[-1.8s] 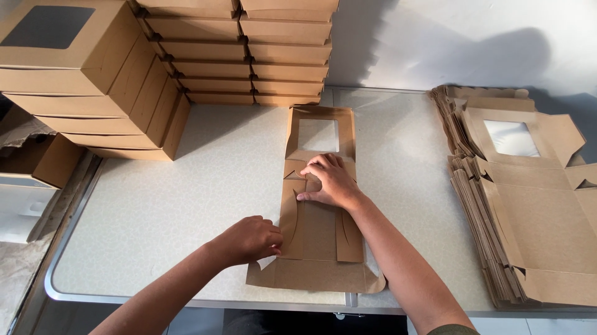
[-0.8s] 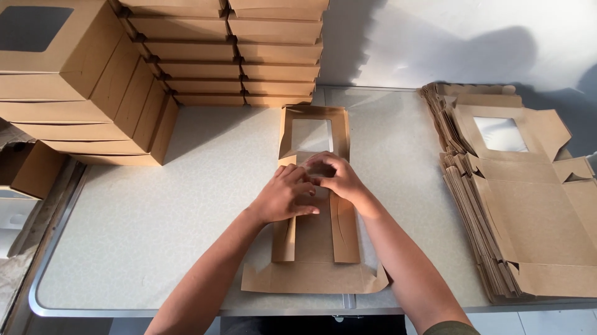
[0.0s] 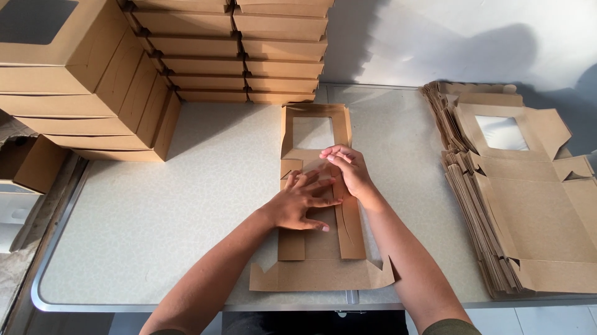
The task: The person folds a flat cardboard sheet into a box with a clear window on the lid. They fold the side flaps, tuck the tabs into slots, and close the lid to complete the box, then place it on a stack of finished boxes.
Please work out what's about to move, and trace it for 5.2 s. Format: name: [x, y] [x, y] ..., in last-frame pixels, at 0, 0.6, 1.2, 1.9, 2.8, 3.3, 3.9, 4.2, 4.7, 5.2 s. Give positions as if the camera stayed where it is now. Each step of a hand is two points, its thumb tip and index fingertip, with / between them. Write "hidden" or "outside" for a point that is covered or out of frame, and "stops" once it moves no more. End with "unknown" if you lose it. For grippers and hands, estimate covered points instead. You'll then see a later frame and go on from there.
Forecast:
left hand: [332, 231]/[342, 202] [331, 234]/[340, 204] [330, 232]/[341, 201] [330, 230]/[340, 200] [336, 297]/[338, 283] [335, 291]/[340, 287] [335, 286]/[341, 281] [338, 294]/[352, 286] [337, 293]/[344, 285] [280, 238]/[285, 237]
right hand: [328, 156]/[322, 153] [317, 162]/[315, 159] [347, 150]/[344, 151] [379, 252]/[373, 241] [364, 269]/[364, 270] [360, 273]/[369, 280] [347, 247]/[345, 241] [303, 210]/[304, 206] [289, 221]/[285, 212] [290, 222]/[287, 227]

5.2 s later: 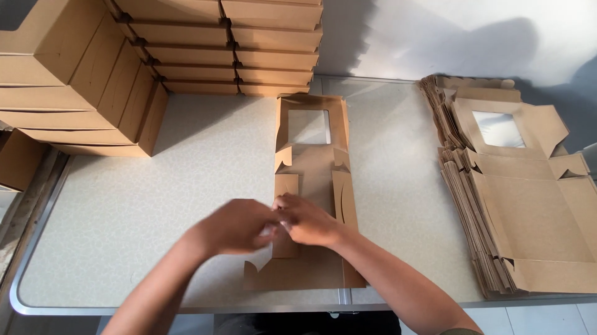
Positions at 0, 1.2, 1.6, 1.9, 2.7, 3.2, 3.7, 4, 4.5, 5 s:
left hand: [270, 239]/[276, 237] [271, 264]/[258, 267] [269, 270]/[269, 267] [276, 284]/[268, 280] [290, 242]/[275, 230] [351, 232]/[341, 196] [348, 229]/[353, 200] [345, 233]/[353, 195] [340, 224]/[348, 183] [295, 183]/[306, 163]
right hand: [281, 221]/[278, 226] [286, 282]/[267, 235] [285, 282]/[268, 234] [284, 277]/[269, 233] [303, 198]/[305, 192] [352, 307]/[380, 282] [356, 267]/[372, 272] [354, 248]/[368, 258] [360, 242]/[349, 230] [360, 238]/[352, 234]

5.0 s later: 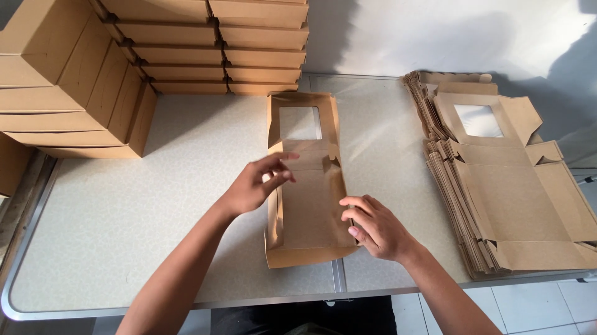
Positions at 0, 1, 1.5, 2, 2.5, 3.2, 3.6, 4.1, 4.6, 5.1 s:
left hand: [289, 176]/[298, 156] [291, 214]/[282, 214] [281, 209]/[277, 213] [262, 213]/[273, 211] [261, 212]/[276, 207] [273, 220]/[267, 209] [272, 233]/[263, 211] [278, 230]/[275, 227] [292, 226]/[273, 232] [284, 228]/[266, 231]
right hand: [352, 227]/[345, 224] [264, 258]/[267, 232] [265, 246]/[266, 252] [269, 249]/[267, 257] [271, 254]/[273, 252] [267, 244]/[266, 230] [272, 250]/[276, 240] [317, 214]/[317, 217] [320, 206]/[317, 211] [361, 141]/[355, 132]

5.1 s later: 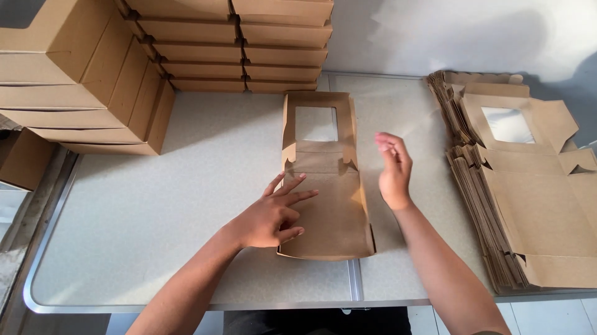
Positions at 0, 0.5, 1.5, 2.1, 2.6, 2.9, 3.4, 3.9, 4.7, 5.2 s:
brown cardboard box with clear window: [323, 177] [323, 179] [314, 180] [309, 187] [309, 185] [310, 182] [302, 176] [304, 177] [302, 175] [290, 164]
left hand: [302, 233]/[283, 236] [301, 234]/[284, 233] [292, 184]/[279, 159] [284, 183]/[268, 167] [269, 176]/[266, 165] [269, 176]/[267, 166] [265, 172]/[262, 168] [264, 172]/[263, 166] [258, 167]/[258, 161] [246, 159]/[246, 153]
right hand: [383, 145]/[377, 135] [354, 158]/[351, 140] [346, 179]/[352, 146] [358, 169]/[346, 153] [364, 169]/[360, 153] [347, 187]/[344, 167] [349, 196]/[334, 181] [346, 187]/[338, 189] [346, 190]/[335, 198] [322, 216]/[317, 178]

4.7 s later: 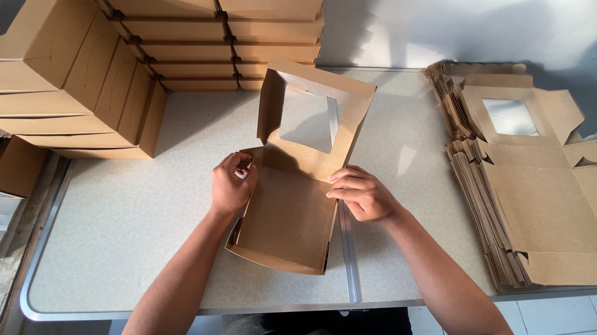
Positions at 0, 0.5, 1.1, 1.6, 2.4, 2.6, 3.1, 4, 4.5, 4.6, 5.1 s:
brown cardboard box with clear window: [297, 175] [284, 164] [300, 163] [327, 159] [337, 168] [338, 168] [329, 171] [322, 176] stops
left hand: [252, 168]/[252, 161] [240, 160]/[239, 154] [255, 163]/[252, 160] [274, 185]/[275, 153] [283, 178]/[284, 170] [286, 179]/[285, 171] [285, 178]/[287, 178] [285, 188]/[296, 171] [283, 192]/[292, 184] [282, 193]/[294, 181] [281, 192]/[280, 196]
right hand: [341, 190]/[331, 198] [317, 217]/[311, 178] [350, 187]/[333, 176] [373, 170]/[361, 161] [372, 169]/[364, 158] [372, 169]/[363, 159] [367, 172]/[357, 162] [362, 176]/[349, 169] stops

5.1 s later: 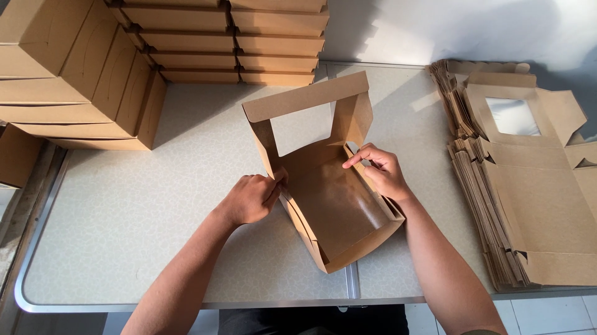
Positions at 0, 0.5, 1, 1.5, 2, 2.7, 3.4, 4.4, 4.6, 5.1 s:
brown cardboard box with clear window: [323, 173] [325, 172] [328, 170] [308, 163] [308, 162] [304, 176] [310, 175] [321, 168] stops
left hand: [282, 188]/[281, 191] [283, 180]/[283, 186] [287, 194]/[282, 194] [257, 167]/[268, 163] [261, 166]/[261, 155] [255, 160]/[254, 136] [261, 172]/[262, 137] [275, 172]/[268, 138] stops
right hand: [364, 173]/[350, 166] [369, 170]/[359, 161] [367, 171]/[357, 162] [350, 175]/[347, 170] [362, 158]/[370, 133] [354, 171]/[358, 143] [351, 169]/[353, 136] [366, 172]/[366, 131] [374, 163]/[366, 131] [382, 161]/[363, 133]

